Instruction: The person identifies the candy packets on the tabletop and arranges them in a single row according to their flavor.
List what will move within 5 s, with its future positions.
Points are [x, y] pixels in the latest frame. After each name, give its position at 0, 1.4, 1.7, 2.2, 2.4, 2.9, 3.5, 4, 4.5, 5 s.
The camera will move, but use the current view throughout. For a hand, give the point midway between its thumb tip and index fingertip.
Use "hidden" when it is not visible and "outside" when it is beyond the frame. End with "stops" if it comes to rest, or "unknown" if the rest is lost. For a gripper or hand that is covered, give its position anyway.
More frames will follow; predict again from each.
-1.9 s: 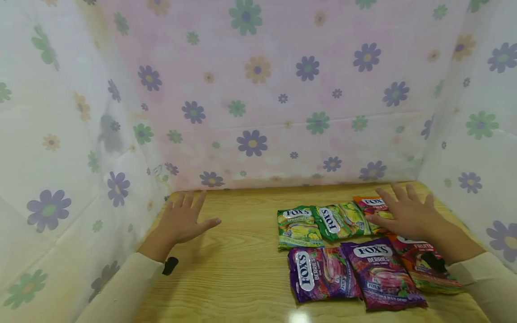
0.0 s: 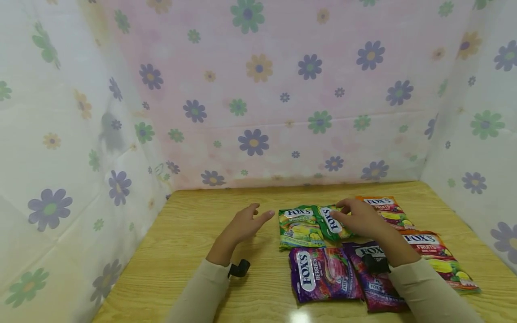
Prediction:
green Fox's candy packet: [301, 228] [297, 228] [296, 227] [296, 227] [295, 225] [284, 218] [266, 214] [251, 210] [230, 207] [222, 208]
left hand: [261, 208] [275, 225] [275, 227] [275, 226] [274, 224] [264, 216] [246, 211] [231, 207] [211, 199] [202, 203]
right hand: [327, 210] [306, 227] [307, 232] [304, 231] [302, 228] [292, 222] [274, 217] [258, 213] [237, 211] [229, 213]

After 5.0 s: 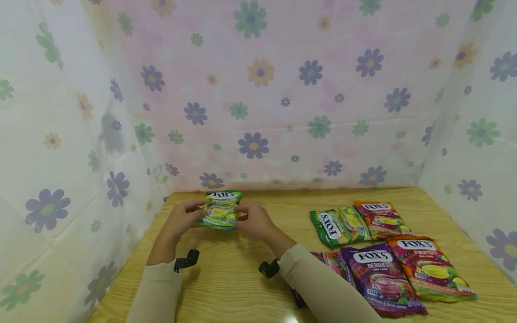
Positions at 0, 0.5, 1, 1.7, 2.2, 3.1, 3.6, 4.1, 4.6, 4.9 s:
green Fox's candy packet: [221, 211] [213, 215] [208, 221] stops
left hand: [201, 205] [193, 210] [188, 216] [186, 222] [187, 222] [189, 215] [200, 209] [218, 211] [246, 210] [264, 213]
right hand: [228, 216] [218, 222] [213, 228] [211, 230] [212, 230] [215, 227] [230, 220] [258, 212] [291, 203] [304, 200]

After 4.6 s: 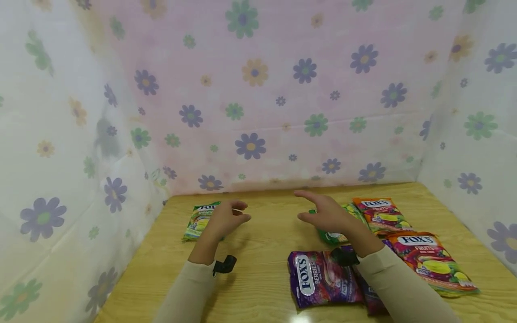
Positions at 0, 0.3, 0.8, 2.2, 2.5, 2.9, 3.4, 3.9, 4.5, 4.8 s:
green Fox's candy packet: [340, 224] [340, 224] [340, 224] [340, 224] [337, 225] [333, 223] [328, 221] stops
left hand: [244, 211] [263, 213] [288, 215] [312, 222] [310, 220] [305, 217] [298, 214] [306, 222] [310, 228] [307, 226]
right hand: [289, 203] [302, 199] [321, 195] [336, 203] [335, 205] [331, 209] [327, 211] [330, 200] [331, 205] [332, 208]

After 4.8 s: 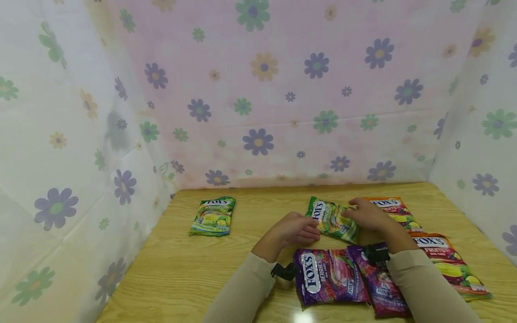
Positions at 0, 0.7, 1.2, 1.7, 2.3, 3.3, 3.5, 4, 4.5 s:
green Fox's candy packet: [333, 220] [330, 220] [330, 219] [329, 219] [325, 217] [307, 210] [304, 209] [293, 211] [280, 211]
left hand: [314, 224] [312, 224] [307, 217] [303, 212] [301, 209] [287, 208] [283, 208] [272, 208] [260, 208]
right hand: [339, 207] [335, 204] [336, 208] [336, 211] [332, 210] [317, 203] [313, 203] [302, 205] [290, 207]

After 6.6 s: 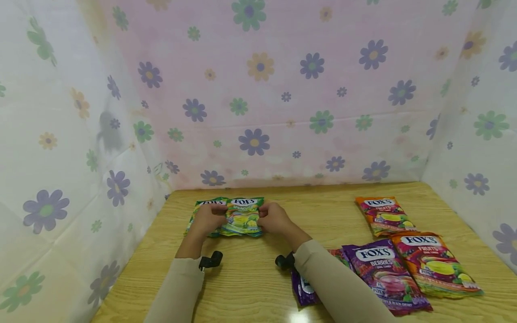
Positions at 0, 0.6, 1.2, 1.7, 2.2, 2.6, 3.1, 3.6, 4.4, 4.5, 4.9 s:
left hand: [224, 214] [218, 215] [215, 215] [215, 215] [215, 216] [217, 215] [232, 214] [252, 221] [276, 242] [280, 247] [287, 259]
right hand: [253, 215] [247, 216] [244, 218] [245, 218] [247, 218] [245, 218] [247, 218] [267, 228] [305, 231] [308, 232] [309, 238]

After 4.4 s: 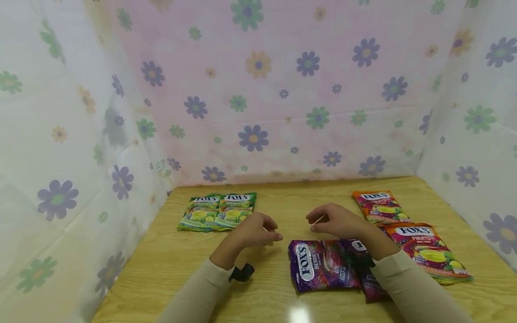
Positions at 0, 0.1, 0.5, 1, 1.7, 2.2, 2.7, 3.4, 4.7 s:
purple Fox's Berries candy packet: [325, 266] [325, 266] [325, 266] [322, 260] [320, 258] [315, 256] [313, 255] [306, 238] [293, 211]
left hand: [275, 234] [278, 239] [285, 250] [286, 249] [288, 250] [286, 240] [285, 235] [286, 230] [271, 206]
right hand: [303, 223] [305, 224] [306, 229] [304, 236] [303, 240] [300, 240] [302, 237] [302, 221] [302, 204]

